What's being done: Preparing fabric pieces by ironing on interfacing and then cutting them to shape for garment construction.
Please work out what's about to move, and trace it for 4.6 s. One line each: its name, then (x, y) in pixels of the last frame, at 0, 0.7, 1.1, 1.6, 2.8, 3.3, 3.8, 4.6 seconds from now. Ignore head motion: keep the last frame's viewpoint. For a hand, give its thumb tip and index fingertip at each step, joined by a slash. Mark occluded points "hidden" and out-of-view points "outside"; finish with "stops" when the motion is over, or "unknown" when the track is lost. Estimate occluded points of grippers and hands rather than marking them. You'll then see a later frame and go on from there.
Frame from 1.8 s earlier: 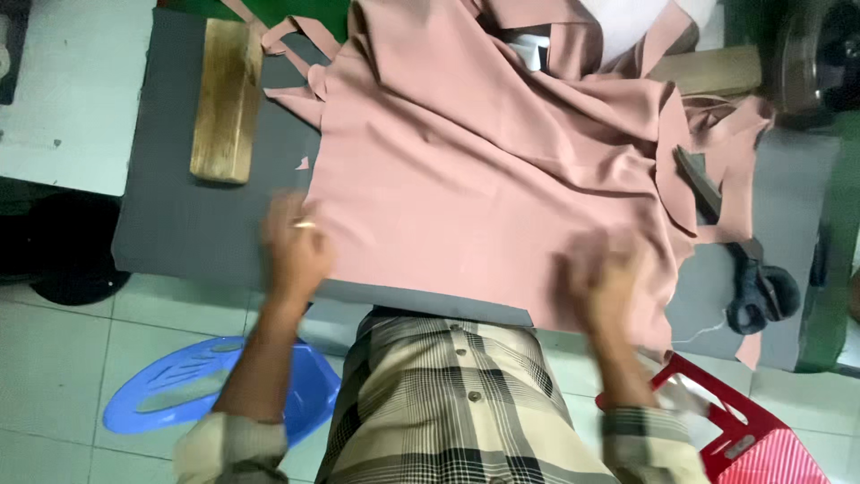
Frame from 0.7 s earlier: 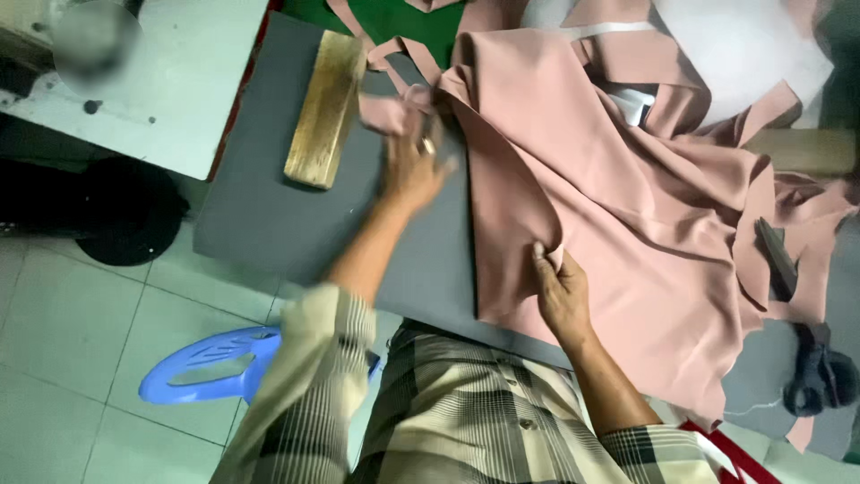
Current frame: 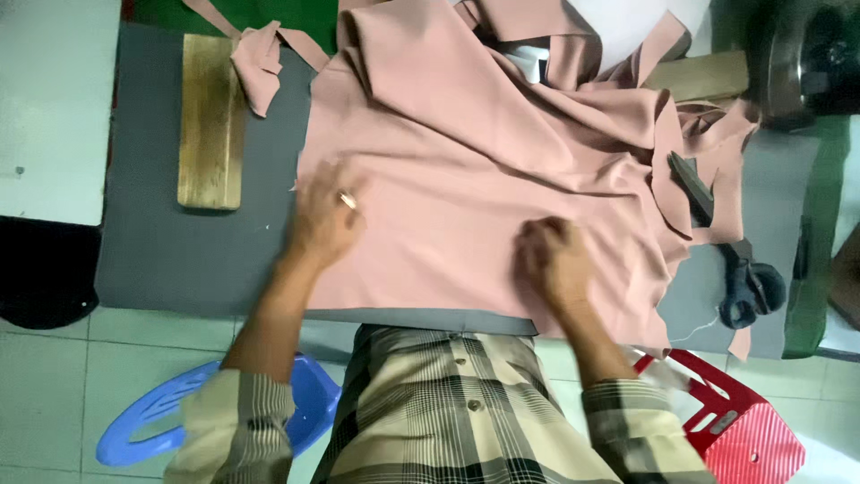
large pink fabric piece: (477, 181) (478, 182) (493, 188) (507, 183) (503, 190) (512, 196) (501, 198) (525, 196)
black tailor's scissors: (730, 246) (730, 246) (733, 243) (769, 254) (785, 265) stops
left hand: (360, 215)/(370, 179) (325, 252)/(326, 219) (589, 268)/(586, 266) (687, 270)/(677, 251) (653, 249)/(649, 236) (662, 214)/(685, 183) (513, 171)/(498, 146) (384, 272)/(353, 231)
right hand: (524, 243)/(533, 228) (637, 291)/(646, 281) (724, 252)/(754, 234) (756, 266)/(793, 258) (679, 222)/(680, 215) (758, 292)/(780, 271) (641, 186)/(667, 167) (607, 307)/(642, 262)

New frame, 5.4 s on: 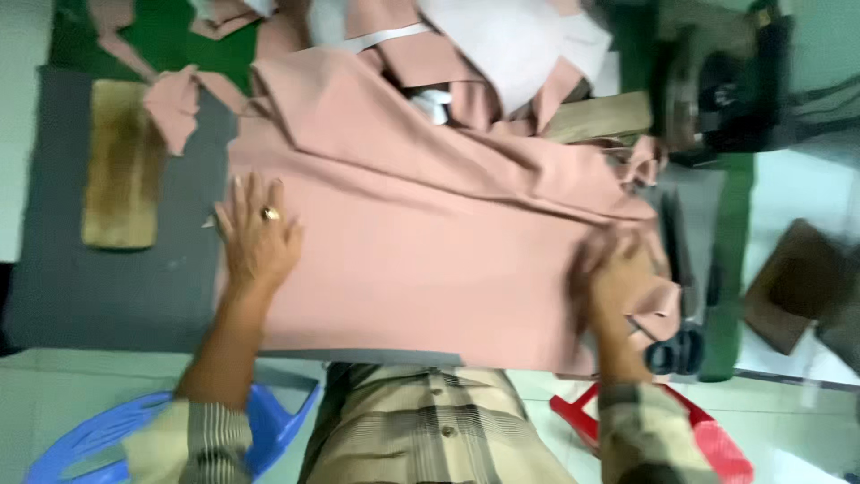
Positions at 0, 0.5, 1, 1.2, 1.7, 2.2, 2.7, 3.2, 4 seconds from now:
large pink fabric piece: (430, 229) (425, 211) stops
black steam iron: (719, 91) (728, 72) (661, 191) (521, 290) (306, 253) (244, 318) (312, 295) (290, 224) (225, 328)
yellow-brown wooden pressing block: (122, 164) (122, 164) (122, 164) (122, 164) (122, 164) (145, 124) (165, 131) stops
crumpled pink fabric scrap: (172, 105) (172, 105) (172, 105) (172, 105) (172, 105) (195, 100) (228, 120) stops
left hand: (307, 223)/(289, 182) (411, 300)/(381, 257) (342, 292)/(304, 251) (288, 289)/(246, 248) (128, 295)/(94, 279) (162, 180)/(110, 134) (159, 224)/(162, 219) (90, 292)/(61, 285) (115, 341)/(82, 330)
right hand: (584, 245)/(604, 233) (739, 60)/(773, 51) (646, 198)/(659, 183) (507, 269)/(533, 258) (228, 238)/(286, 239) (146, 356)/(210, 322) (249, 308)/(297, 287) (210, 192)/(263, 199) (133, 365)/(194, 335)

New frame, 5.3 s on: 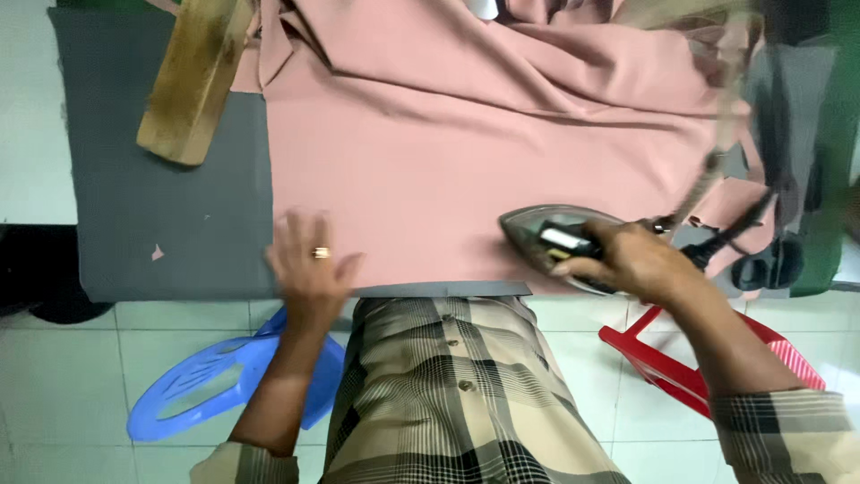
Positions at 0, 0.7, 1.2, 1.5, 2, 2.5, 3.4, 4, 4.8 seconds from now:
black steam iron: (578, 247) (435, 239) (470, 169) (481, 236) (515, 240) (542, 225) (494, 245) (295, 184) (358, 260)
yellow-brown wooden pressing block: (195, 78) (195, 78) (195, 78) (195, 78) (195, 78) (195, 78) (195, 78) (195, 78) (223, 169)
left hand: (355, 254)/(317, 217) (366, 238)/(337, 190) (398, 245)/(366, 194) (410, 226)/(383, 178) (437, 248)/(417, 196) (484, 254)/(474, 201) (341, 257)/(291, 225) (225, 227)/(187, 207) (246, 185)/(203, 142)
right hand: (557, 268)/(582, 242) (393, 263)/(429, 238) (454, 172)/(473, 151) (473, 267)/(482, 253) (499, 246)/(515, 228) (537, 201)/(562, 195) (456, 269)/(491, 244) (226, 183)/(278, 167) (314, 304)/(349, 264)

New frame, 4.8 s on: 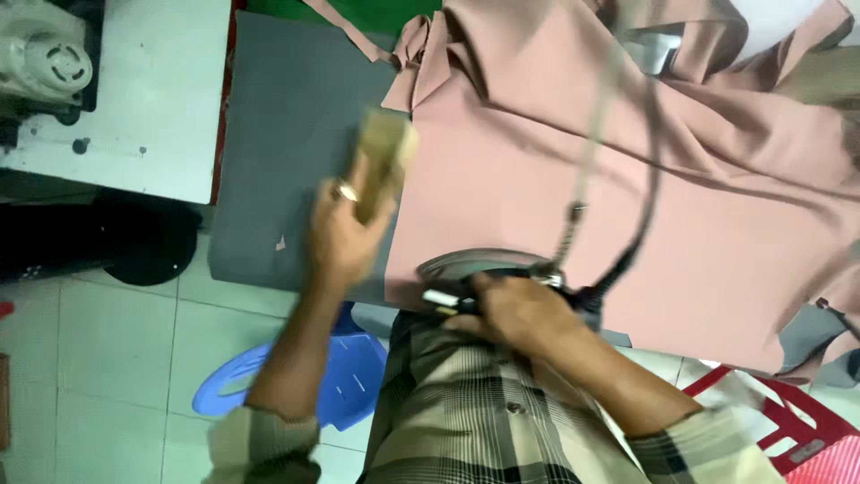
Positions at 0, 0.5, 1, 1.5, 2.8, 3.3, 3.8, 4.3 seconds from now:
black steam iron: (490, 289) (638, 280) (598, 274) (530, 273) (744, 268) (755, 245) (667, 226) (565, 297)
yellow-brown wooden pressing block: (370, 181) (504, 249) (381, 205) (384, 204) (517, 225) (491, 214) (456, 197) (425, 208)
left hand: (390, 200)/(363, 156) (516, 273)/(516, 226) (406, 220)/(381, 179) (411, 222)/(385, 176) (533, 256)/(558, 224) (503, 244)/(527, 206) (472, 225)/(484, 182) (447, 233)/(459, 190)
right hand: (447, 326)/(474, 290) (621, 260)/(650, 267) (570, 270)/(601, 261) (488, 290)/(516, 279) (750, 268)/(762, 248) (748, 258)/(756, 245) (657, 226)/(664, 208) (563, 324)/(552, 296)

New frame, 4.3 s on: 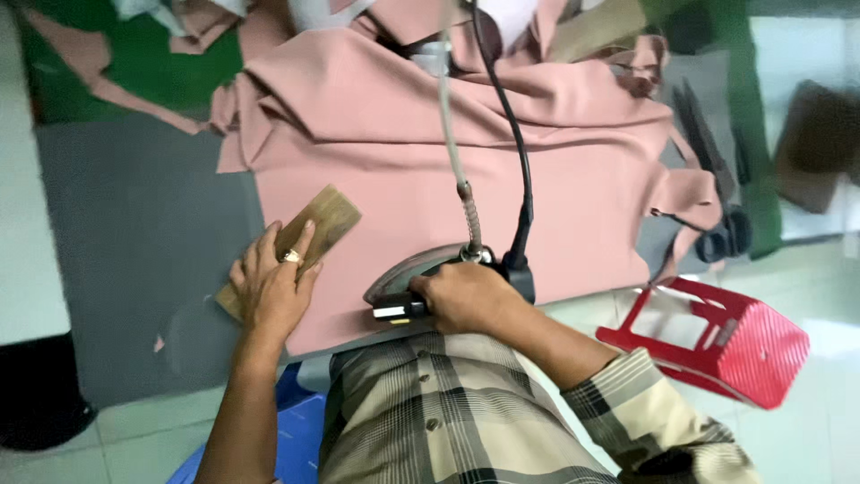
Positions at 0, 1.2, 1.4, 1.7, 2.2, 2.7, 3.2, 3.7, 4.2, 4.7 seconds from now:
black steam iron: (437, 288) (595, 211) (544, 209) (440, 211) (299, 230) (322, 335) (464, 269) (558, 224) (620, 246) (650, 291)
yellow-brown wooden pressing block: (290, 253) (416, 230) (346, 238) (262, 276) (192, 317) (177, 328) (329, 276) (283, 259) (531, 284) (539, 193)
left hand: (319, 269)/(315, 226) (442, 244)/(433, 215) (373, 250)/(355, 209) (294, 280)/(258, 249) (228, 315)/(178, 293) (214, 326)/(164, 303) (354, 283)/(335, 250) (315, 276)/(306, 234) (526, 304)/(557, 294) (547, 220)/(567, 191)
right hand: (441, 313)/(428, 291) (585, 212)/(602, 202) (524, 215)/(549, 204) (399, 219)/(432, 205) (224, 237)/(280, 217) (289, 404)/(307, 354) (440, 308)/(461, 273) (535, 216)/(565, 213) (613, 223)/(638, 227) (651, 280)/(658, 269)

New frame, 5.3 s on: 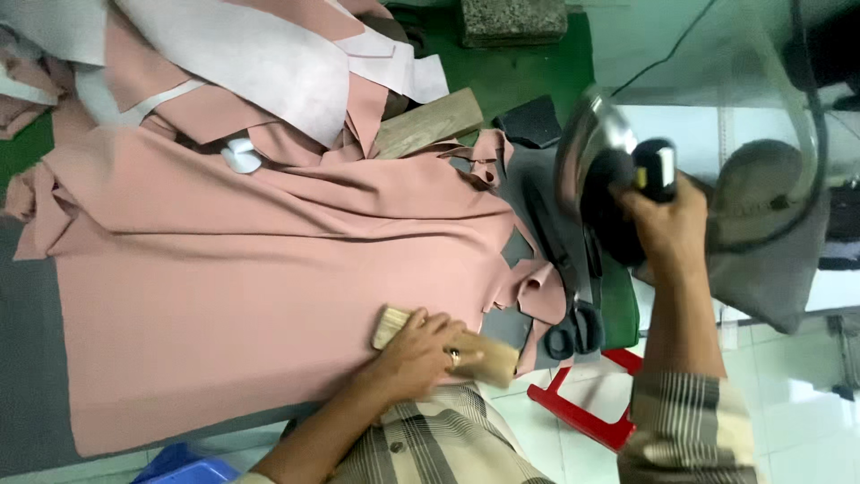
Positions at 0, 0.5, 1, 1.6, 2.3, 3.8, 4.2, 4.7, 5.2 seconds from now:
black steam iron: (611, 175) (575, 115) (536, 75) (509, 93) stops
yellow-brown wooden pressing block: (446, 346) (351, 309) (262, 357) outside outside stops
white interfacing strip: (242, 155) (242, 155) (242, 155) (233, 164) (262, 294) (263, 262) (214, 236) (263, 358) (226, 336)
white interfacing strip: hidden hidden hidden hidden (242, 322) (256, 278) (239, 270) stops
left hand: (446, 371)/(481, 357) (367, 326)/(389, 297) (278, 357)/(271, 338) outside (82, 337)/(154, 315) (124, 276)/(107, 276) (33, 258)/(26, 259) (107, 371)/(105, 364) (61, 360)/(50, 354)
right hand: (618, 194)/(632, 189) (598, 83)/(592, 78) (545, 3)/(546, 8) (244, 173)/(227, 154) (267, 292)/(294, 275) (353, 233)/(365, 225) (359, 231)/(365, 229) (357, 335)/(370, 316) (326, 308)/(342, 299)

